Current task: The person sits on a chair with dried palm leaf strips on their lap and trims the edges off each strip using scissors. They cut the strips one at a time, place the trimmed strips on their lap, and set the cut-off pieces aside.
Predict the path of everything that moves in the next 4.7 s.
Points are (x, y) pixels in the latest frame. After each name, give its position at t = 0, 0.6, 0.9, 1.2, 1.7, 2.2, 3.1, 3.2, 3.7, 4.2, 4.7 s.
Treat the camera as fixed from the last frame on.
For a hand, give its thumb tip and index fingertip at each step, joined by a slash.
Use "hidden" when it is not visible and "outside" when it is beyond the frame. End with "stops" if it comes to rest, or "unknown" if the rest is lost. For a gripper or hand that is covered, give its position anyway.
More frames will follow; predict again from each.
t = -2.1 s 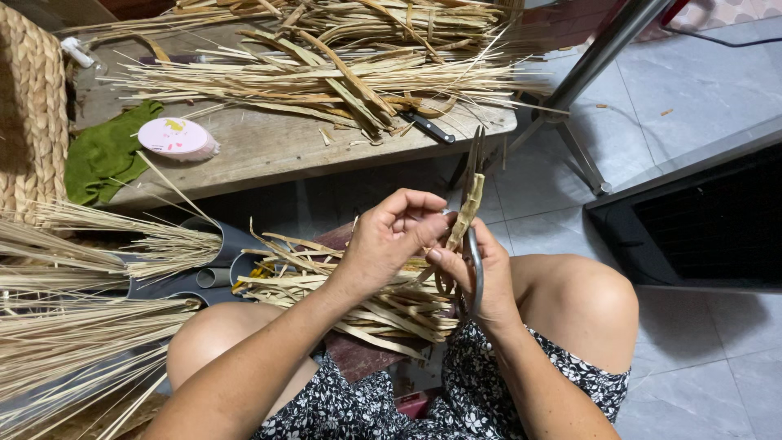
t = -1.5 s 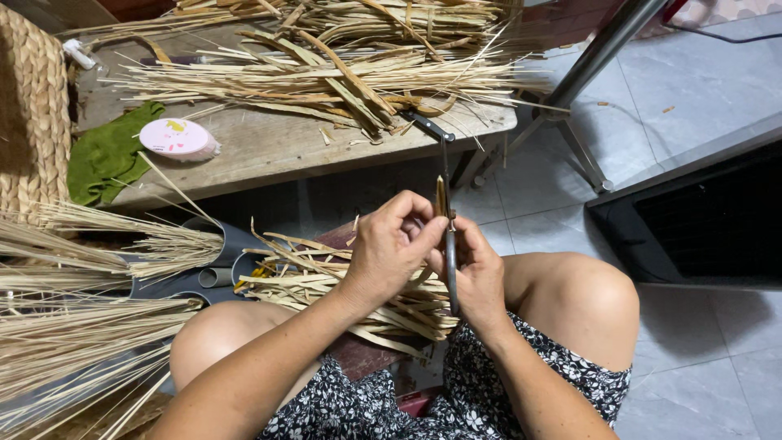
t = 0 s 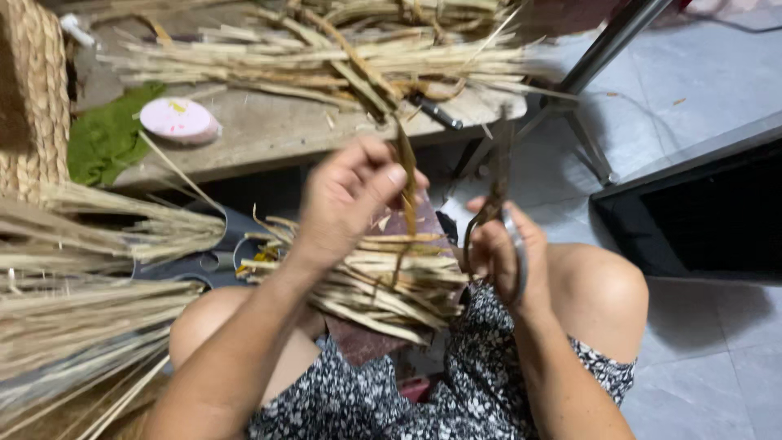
large metal scissors: (499, 205) (557, 185) (557, 189) (537, 179) (530, 192) (455, 220) (467, 217) (475, 215) (484, 205) (461, 218) (468, 211)
short dried palm leaf strip: (408, 202) (333, 255) (368, 279) stops
long tan palm leaf strip: hidden hidden hidden hidden outside (428, 241) (451, 249) (447, 247) (442, 260) (434, 265) (433, 271)
left hand: (398, 170)/(406, 164) (420, 279)/(418, 278) (387, 151)/(387, 148) (379, 73)/(384, 65) (363, 5)/outside (418, 185)/(417, 177) (442, 201)/(437, 198) (439, 198)/(434, 193) (442, 192)/(448, 187) stops
right hand: (483, 222)/(471, 210) (555, 199)/(529, 185) (553, 201)/(529, 187) (529, 194)/(509, 184) (518, 203)/(502, 191) (429, 255)/(446, 201) (442, 242)/(452, 213) (447, 241)/(455, 215) (461, 233)/(457, 206) (443, 247)/(444, 220) (454, 237)/(448, 224)

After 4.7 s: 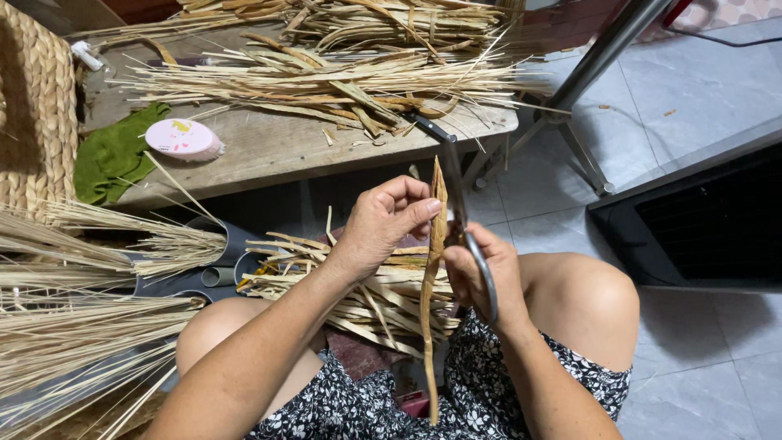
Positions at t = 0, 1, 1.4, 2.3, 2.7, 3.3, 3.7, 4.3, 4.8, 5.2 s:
large metal scissors: (461, 222) (526, 208) (545, 206) (545, 125) (519, 124) (524, 129) (494, 146) (500, 166) (490, 172) (478, 184)
long tan palm leaf strip: (428, 281) (342, 272) (353, 270) hidden hidden hidden hidden hidden hidden hidden
greenish dried palm leaf strip: hidden hidden hidden hidden hidden hidden outside (404, 220) (432, 257) (418, 259)
wide pale palm leaf strip: hidden hidden hidden hidden hidden hidden outside (400, 224) (418, 242) (396, 243)
orange-brown palm leaf strip: hidden hidden hidden hidden hidden (340, 53) outside (390, 225) (409, 247) (396, 252)
left hand: (434, 201)/(435, 202) (385, 306)/(384, 300) (418, 284)/(421, 273) (406, 233)/(400, 195) (353, 64)/(343, 47) (337, 63)/(335, 48) outside (418, 207)/(429, 207) (421, 214)/(437, 223) (432, 222)/(428, 217)
right hand: (447, 248)/(442, 235) (525, 218)/(504, 209) (543, 218)/(520, 209) (530, 151)/(509, 144) (502, 139)/(493, 132) (505, 143)/(498, 136) (471, 155)/(466, 150) (461, 195)/(475, 157) (453, 208)/(462, 176) (443, 215)/(452, 185)

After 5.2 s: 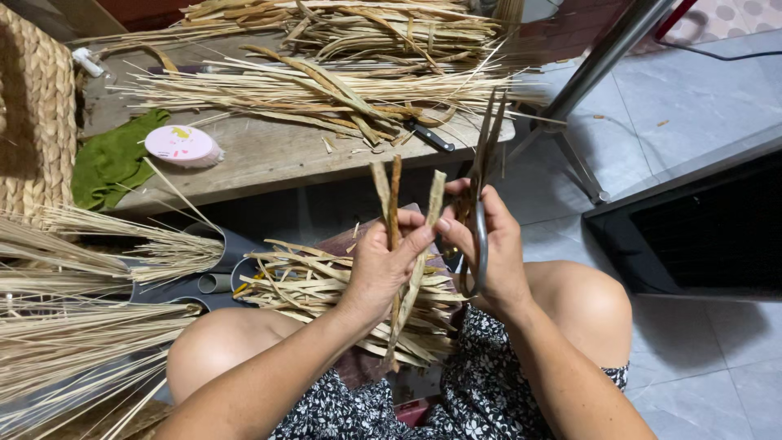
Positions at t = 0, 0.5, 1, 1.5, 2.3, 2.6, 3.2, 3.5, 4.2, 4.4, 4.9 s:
large metal scissors: (477, 193) (438, 225) (442, 228) (461, 214) (439, 235) (438, 236) (452, 226) (502, 199) stops
greenish dried palm leaf strip: (417, 266) (411, 262) (416, 268) (432, 283) (426, 281) (429, 286) (417, 265) (329, 200) hidden hidden hidden
wide pale palm leaf strip: (395, 251) (386, 238) (391, 242) (389, 236) (389, 233) (389, 234) (369, 221) (333, 195) (388, 243) (397, 267) (418, 276)
orange-brown palm leaf strip: (395, 259) (389, 256) (393, 259) (390, 257) (390, 257) (390, 258) (373, 250) (324, 202) (387, 241) (399, 259) (396, 239)
left hand: (431, 230)/(427, 225) (417, 224)/(414, 223) (422, 228)/(417, 231) (410, 219)/(422, 218) (415, 219)/(414, 223) (419, 220)/(415, 224) (400, 203)/(404, 207) (345, 208)/(347, 195) (412, 228)/(419, 238) (429, 246)/(436, 253) (422, 231)/(431, 233)
right hand: (442, 223)/(451, 193) (420, 254)/(426, 223) (424, 253)/(426, 230) (434, 249)/(432, 222) (423, 260)/(422, 237) (425, 262)/(422, 239) (445, 245)/(432, 233) (501, 210)/(481, 202) (482, 219)/(482, 198) (456, 235)/(471, 198) (457, 234)/(470, 199)

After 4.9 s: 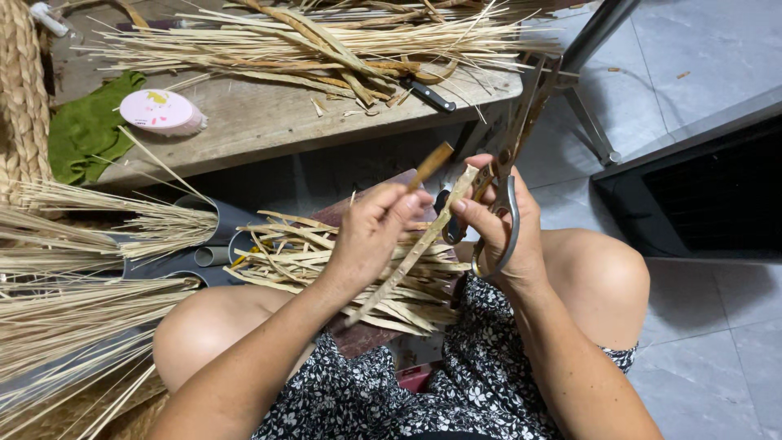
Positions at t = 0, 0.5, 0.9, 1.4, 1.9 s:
large metal scissors: (505, 166) (458, 194) (430, 210) (433, 211) (455, 194)
wide pale palm leaf strip: (415, 249) (404, 243) (403, 243) (412, 243) (416, 223)
left hand: (419, 202)/(428, 203) (414, 192)/(407, 193) (407, 186)/(398, 188) (411, 186)/(402, 187) (413, 191)/(413, 188)
right hand: (457, 204)/(471, 164) (431, 222)/(440, 184) (408, 235)/(417, 204) (412, 232)/(416, 217) (423, 226)/(429, 196)

